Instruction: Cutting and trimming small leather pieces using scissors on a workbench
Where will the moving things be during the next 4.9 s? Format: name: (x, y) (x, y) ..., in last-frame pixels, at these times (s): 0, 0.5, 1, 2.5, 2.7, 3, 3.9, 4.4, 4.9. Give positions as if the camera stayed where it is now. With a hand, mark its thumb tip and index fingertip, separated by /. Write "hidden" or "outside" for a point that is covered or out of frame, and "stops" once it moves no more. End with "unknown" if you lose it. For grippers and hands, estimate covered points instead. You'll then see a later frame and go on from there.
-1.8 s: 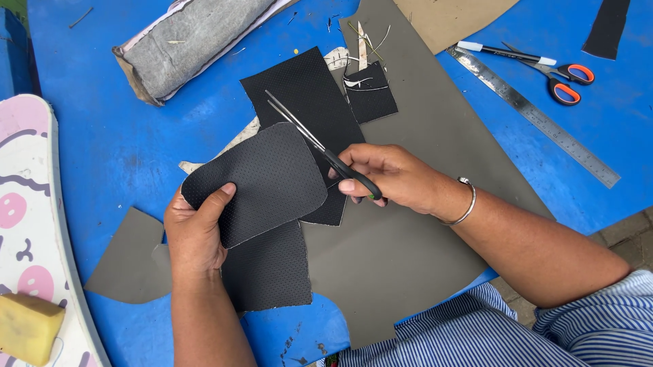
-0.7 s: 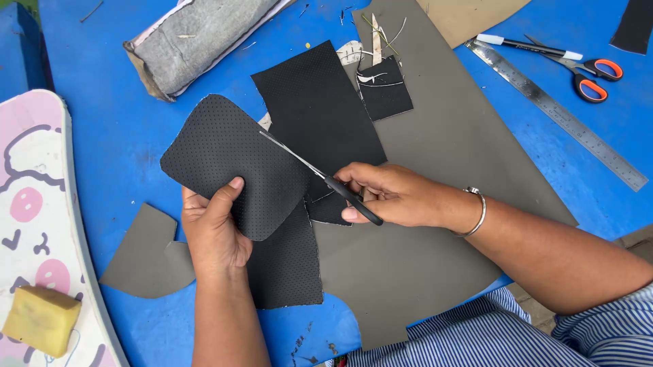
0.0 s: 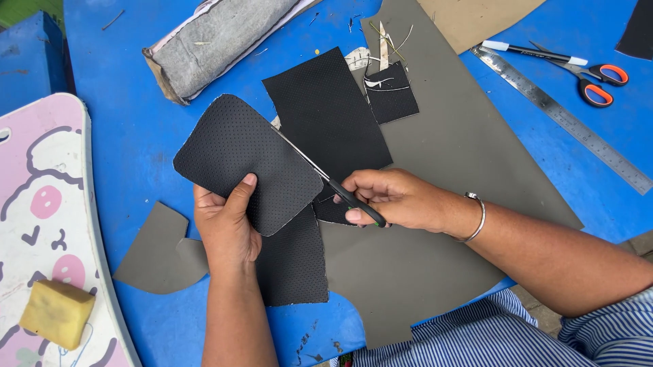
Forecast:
black perforated leather piece with rounded corners: (248, 163) (262, 167) (280, 175) (286, 212) (293, 222) (322, 200) (245, 160) (243, 165) (247, 171)
black scissors with green-lined handles: (329, 179) (333, 174) (336, 166) (346, 167) (376, 123) (388, 110) (333, 165) (334, 168) (340, 164)
left hand: (252, 170)/(223, 160) (267, 171)/(240, 158) (282, 181)/(258, 163) (281, 206)/(271, 184) (286, 216)/(282, 192) (241, 174)/(299, 166) (234, 177)/(209, 169) (228, 182)/(205, 174) (229, 186)/(208, 175)
right hand: (343, 214)/(337, 201) (350, 208)/(346, 195) (349, 202)/(342, 190) (371, 202)/(362, 185) (367, 180)/(360, 145) (365, 157)/(372, 125) (354, 198)/(347, 179) stops

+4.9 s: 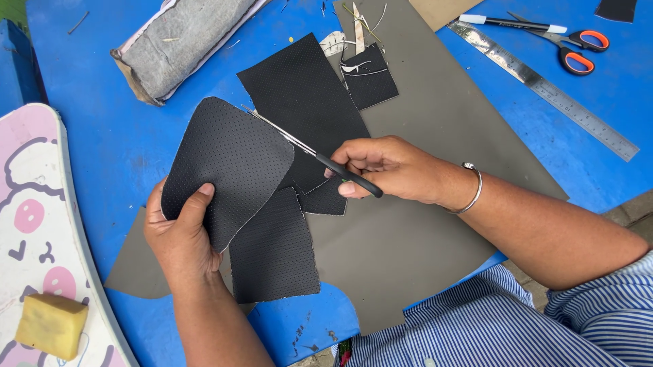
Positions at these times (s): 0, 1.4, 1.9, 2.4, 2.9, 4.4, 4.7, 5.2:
black perforated leather piece with rounded corners: (225, 169) (265, 186) (312, 198) (268, 158) (214, 157) (249, 163) (254, 168) (271, 177)
black scissors with green-lined handles: (316, 155) (318, 152) (337, 120) (339, 121) (306, 166) (311, 156) (312, 153) (316, 148)
left hand: (207, 187)/(184, 177) (247, 195)/(225, 175) (293, 198)/(279, 172) (292, 176)/(264, 152) (223, 176)/(179, 158) (256, 171)/(229, 157) (261, 175)/(237, 159) (280, 184)/(257, 164)
right hand: (336, 190)/(325, 175) (343, 182)/(336, 167) (335, 167)/(330, 124) (326, 176)/(328, 132) (328, 201)/(320, 190) (329, 192)/(321, 181) (329, 190)/(321, 179) (335, 187)/(330, 175)

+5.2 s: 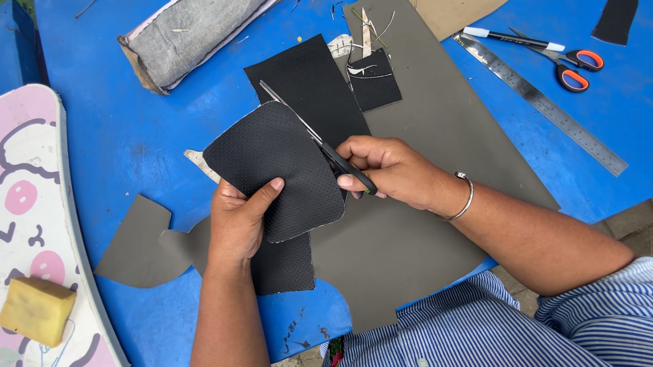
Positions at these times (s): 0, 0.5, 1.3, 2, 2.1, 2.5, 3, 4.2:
black perforated leather piece with rounded corners: (276, 170) (308, 200) (227, 142) (228, 152) (225, 153) (233, 156) (235, 162) (305, 196)
black scissors with green-lined handles: (322, 144) (351, 116) (324, 136) (319, 148) (319, 150) (321, 148) (322, 151) (339, 123)
left hand: (283, 178)/(262, 156) (304, 204)/(294, 179) (223, 159)/(199, 152) (218, 169)/(196, 167) (216, 169)/(194, 168) (223, 171)/(203, 168) (226, 178)/(207, 172) (286, 197)/(276, 174)
right hand: (339, 183)/(334, 171) (337, 171)/(332, 125) (340, 174)/(328, 152) (340, 183)/(329, 170) (339, 187)/(331, 172) (342, 183)/(333, 166) (347, 185)/(337, 168) (341, 164)/(337, 128)

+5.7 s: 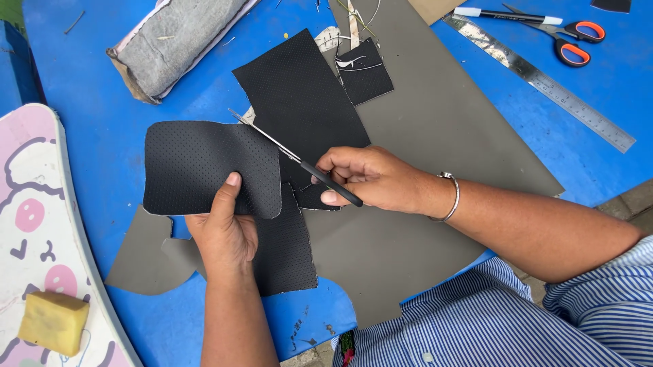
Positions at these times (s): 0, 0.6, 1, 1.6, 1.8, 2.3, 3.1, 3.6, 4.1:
black perforated leather piece with rounded corners: (212, 169) (205, 165) (202, 165) (209, 170) (213, 168) (224, 166) (257, 171) (266, 179) (268, 182)
black scissors with green-lined handles: (301, 163) (301, 166) (306, 157) (303, 174) (302, 169) (303, 170) (305, 158) (309, 153) (313, 150)
left hand: (235, 174)/(211, 160) (221, 167)/(199, 161) (214, 167)/(193, 163) (221, 173)/(195, 165) (224, 171)/(204, 165) (236, 169)/(215, 163) (268, 177)/(248, 166) (278, 186)/(259, 170) (277, 191)/(262, 170)
right hand: (321, 196)/(315, 182) (323, 199)/(314, 182) (328, 192)/(320, 172) (328, 205)/(319, 180) (329, 200)/(322, 181) (329, 199)/(323, 184) (325, 190)/(321, 178) (330, 187)/(325, 175) (331, 186)/(324, 172)

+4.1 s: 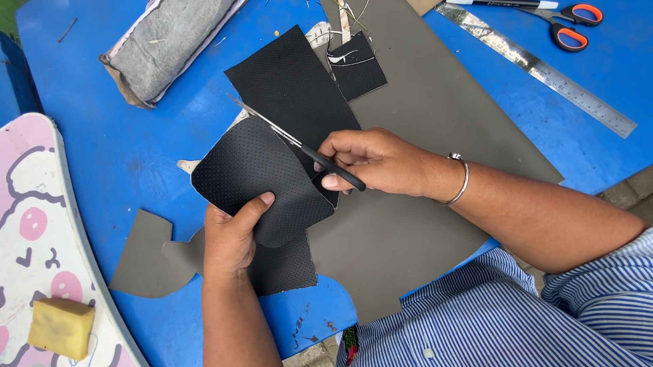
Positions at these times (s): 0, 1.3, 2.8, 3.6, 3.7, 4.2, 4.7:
black perforated leather piece with rounded corners: (262, 181) (276, 154) (211, 158) (211, 157) (213, 158) (219, 160) (232, 165)
black scissors with green-lined handles: (303, 148) (340, 82) (300, 148) (305, 138) (302, 141) stops
left hand: (271, 191)/(256, 170) (260, 171)/(243, 160) (199, 168)/(178, 171) (191, 169)/(171, 174) (195, 171)/(173, 174) (200, 171)/(179, 175) (213, 171)/(193, 171)
right hand: (322, 184)/(316, 170) (325, 135)/(326, 106) (322, 181)/(318, 173) (319, 171)/(313, 166) (323, 174)/(317, 167) stops

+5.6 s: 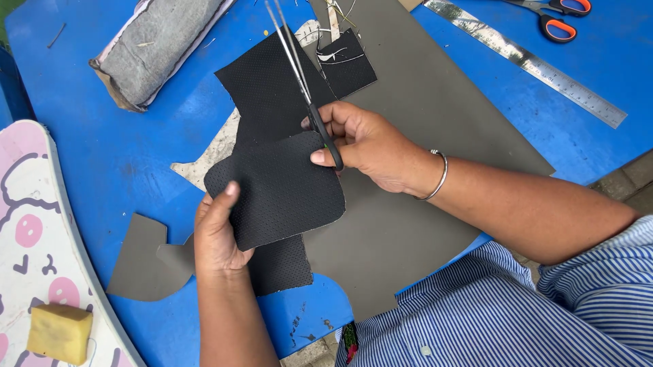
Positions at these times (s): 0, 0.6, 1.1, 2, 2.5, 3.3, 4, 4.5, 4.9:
black perforated leather piece with rounded corners: (278, 190) (262, 158) (279, 146) (283, 146) (280, 148) (274, 154) (279, 150) (285, 145) (270, 141)
black scissors with green-lined handles: (310, 104) (330, 96) (274, 182) (287, 186) (294, 192) (278, 188) (289, 190) (327, 189) (323, 136)
left hand: (240, 181)/(238, 169) (202, 241)/(231, 152) (283, 184)/(264, 156) (290, 176)/(284, 168) (292, 180)/(284, 170) (268, 173)/(260, 170) (198, 185)/(274, 162) (272, 172)/(220, 142) (255, 164)/(238, 134)
right hand: (309, 159)/(305, 128) (312, 142)/(316, 127) (321, 184)/(307, 163) (324, 210)/(289, 159) (344, 211)/(288, 171) (325, 213)/(316, 212) (330, 214)/(330, 216) (376, 200)/(351, 220) (344, 138)/(325, 152)

